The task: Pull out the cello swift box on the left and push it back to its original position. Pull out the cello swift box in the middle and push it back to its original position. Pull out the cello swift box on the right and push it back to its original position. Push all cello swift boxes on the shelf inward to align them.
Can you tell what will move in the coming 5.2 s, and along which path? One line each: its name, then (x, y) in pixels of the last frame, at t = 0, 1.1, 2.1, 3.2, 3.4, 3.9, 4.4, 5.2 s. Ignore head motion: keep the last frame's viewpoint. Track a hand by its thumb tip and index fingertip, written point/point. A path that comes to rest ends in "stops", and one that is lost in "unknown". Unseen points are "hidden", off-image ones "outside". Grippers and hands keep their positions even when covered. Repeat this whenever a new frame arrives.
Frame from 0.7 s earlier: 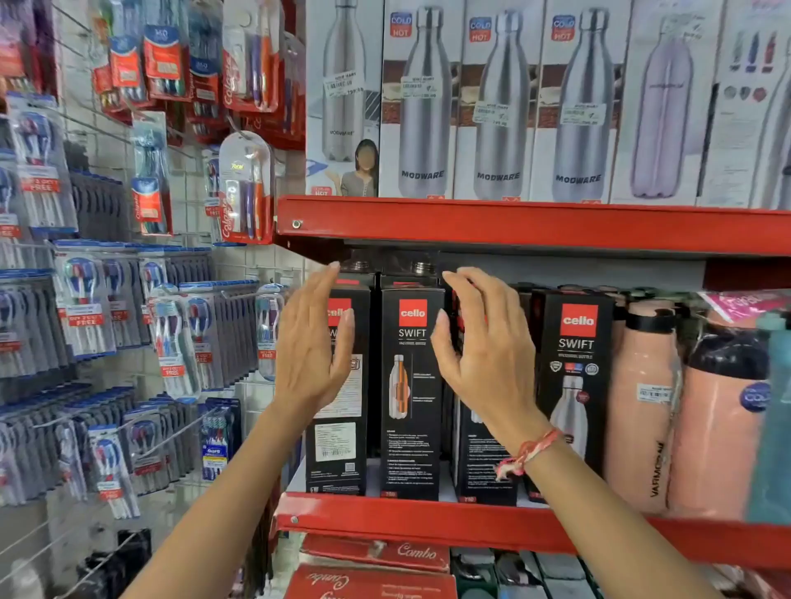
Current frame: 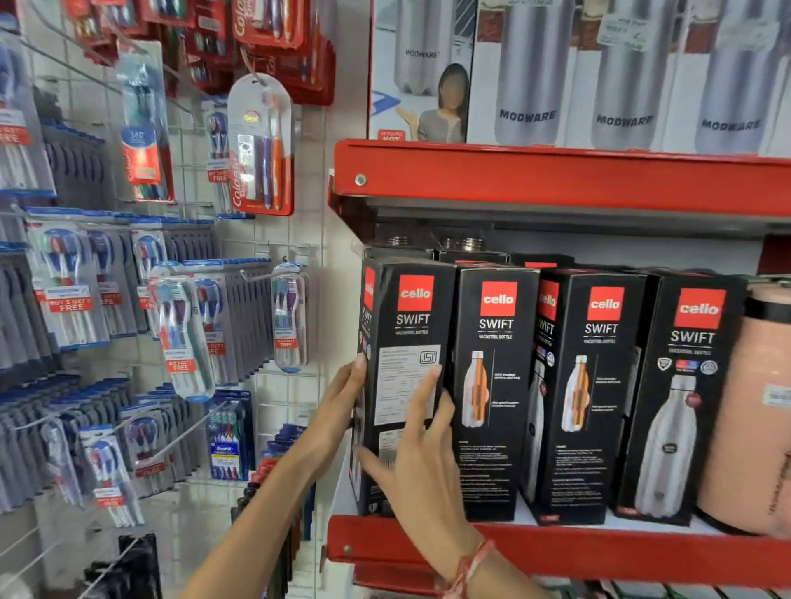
black Cello Swift bottle box: (492, 395) (492, 395) (517, 394) (499, 392) stops
black Cello Swift bottle box: (583, 398) (583, 398) (583, 398) (583, 398) (597, 395) (656, 397) (601, 391) (581, 394)
left hand: (367, 356)/(385, 358) (395, 408)/(351, 341) (521, 439)/(488, 331) (506, 417)/(499, 364) (545, 426)/(536, 375) (664, 463)/(586, 355) (595, 440)/(557, 362) (419, 399)/(423, 376)
right hand: (350, 440)/(442, 366) (422, 405)/(437, 349) (553, 452)/(595, 320) (543, 426)/(622, 370) (549, 432)/(638, 365) (691, 468)/(723, 342) (613, 408)/(629, 343) (473, 408)/(458, 373)

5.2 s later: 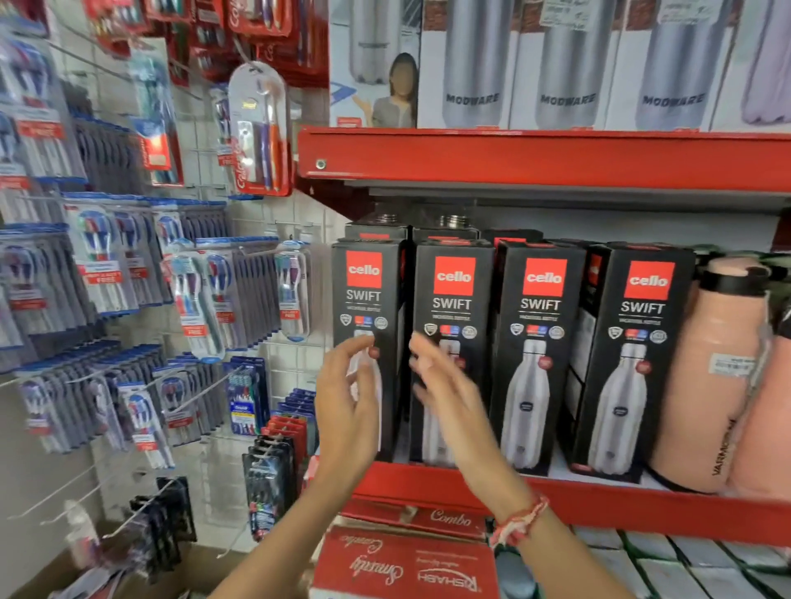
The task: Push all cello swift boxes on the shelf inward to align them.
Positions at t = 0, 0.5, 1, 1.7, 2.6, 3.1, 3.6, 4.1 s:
black Cello Swift bottle box: (630, 364) (630, 364) (630, 364) (630, 364) (630, 364) (630, 364) (630, 364) (611, 363)
left hand: (368, 355)/(376, 336) (286, 376)/(336, 341) (289, 391)/(326, 373) (384, 411)/(402, 399) (500, 416)/(484, 402) (484, 415)/(486, 408) (529, 425)/(550, 418) (595, 420)/(575, 421)
right hand: (412, 362)/(406, 334) (384, 385)/(399, 359) (421, 390)/(398, 384) (483, 428)/(476, 405) (566, 409)/(563, 396) (575, 406)/(554, 394) (631, 432)/(619, 418) (649, 407)/(627, 409)

